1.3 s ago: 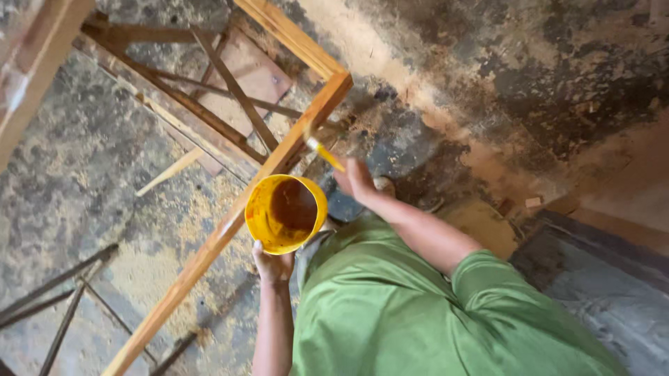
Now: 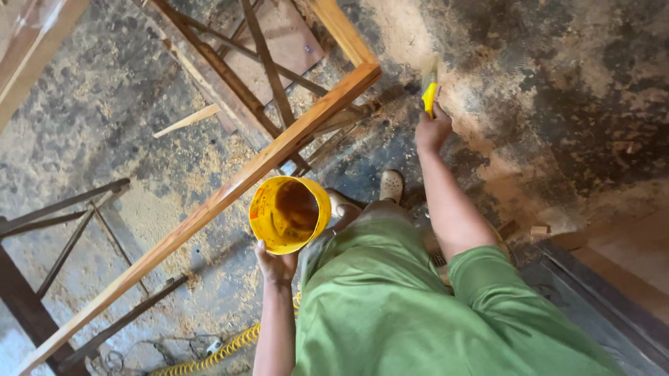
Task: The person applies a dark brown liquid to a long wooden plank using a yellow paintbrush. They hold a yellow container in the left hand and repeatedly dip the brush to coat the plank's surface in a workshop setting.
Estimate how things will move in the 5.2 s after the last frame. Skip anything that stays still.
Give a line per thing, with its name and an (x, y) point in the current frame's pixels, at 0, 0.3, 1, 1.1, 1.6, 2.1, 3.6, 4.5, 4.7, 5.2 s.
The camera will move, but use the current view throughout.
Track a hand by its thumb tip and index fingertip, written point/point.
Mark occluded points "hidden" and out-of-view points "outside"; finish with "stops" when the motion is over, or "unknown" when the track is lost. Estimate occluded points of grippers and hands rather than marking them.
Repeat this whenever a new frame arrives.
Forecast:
yellow plastic container: (290, 214) (275, 222) (235, 219) (233, 211) (275, 143) (320, 80) outside outside outside outside
yellow paintbrush: (430, 94) (322, 160) (362, 127) (332, 143) (386, 102) (407, 42) outside outside outside outside
left hand: (261, 241)/(273, 212) (248, 249)/(260, 221) (209, 246)/(223, 217) (207, 237)/(223, 210) (248, 172)/(263, 146) (298, 112)/(301, 90) outside outside outside outside
right hand: (418, 110)/(420, 101) (327, 172)/(328, 167) (359, 140)/(359, 138) (336, 157)/(335, 156) (399, 114)/(394, 100) (433, 37)/(418, 31) outside outside outside outside

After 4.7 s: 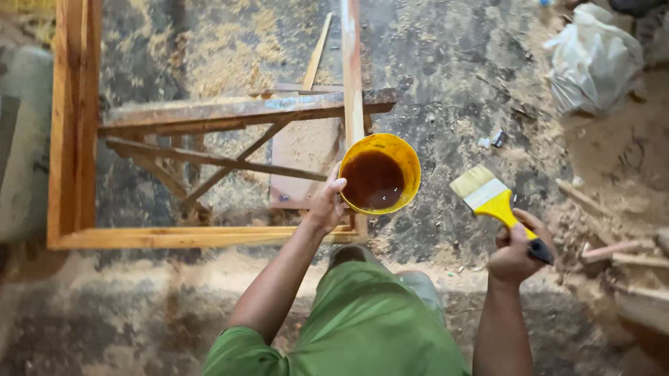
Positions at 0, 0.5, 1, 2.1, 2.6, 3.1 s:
yellow plastic container: (378, 173) (404, 171) (399, 189) (364, 199) (372, 218) (381, 265)
yellow paintbrush: (498, 208) (475, 155) (429, 164) (375, 153) (369, 105) (369, 148)
left hand: (342, 183)/(348, 161) (387, 198)/(364, 179) (397, 214)/(357, 210) (383, 216)/(344, 237) (399, 242)/(370, 258) (412, 291)/(383, 290)
right hand: (517, 226)/(517, 217) (490, 142)/(496, 141) (426, 155)/(429, 152) (369, 142)/(372, 141) (360, 87)/(364, 82) (367, 141)/(369, 141)

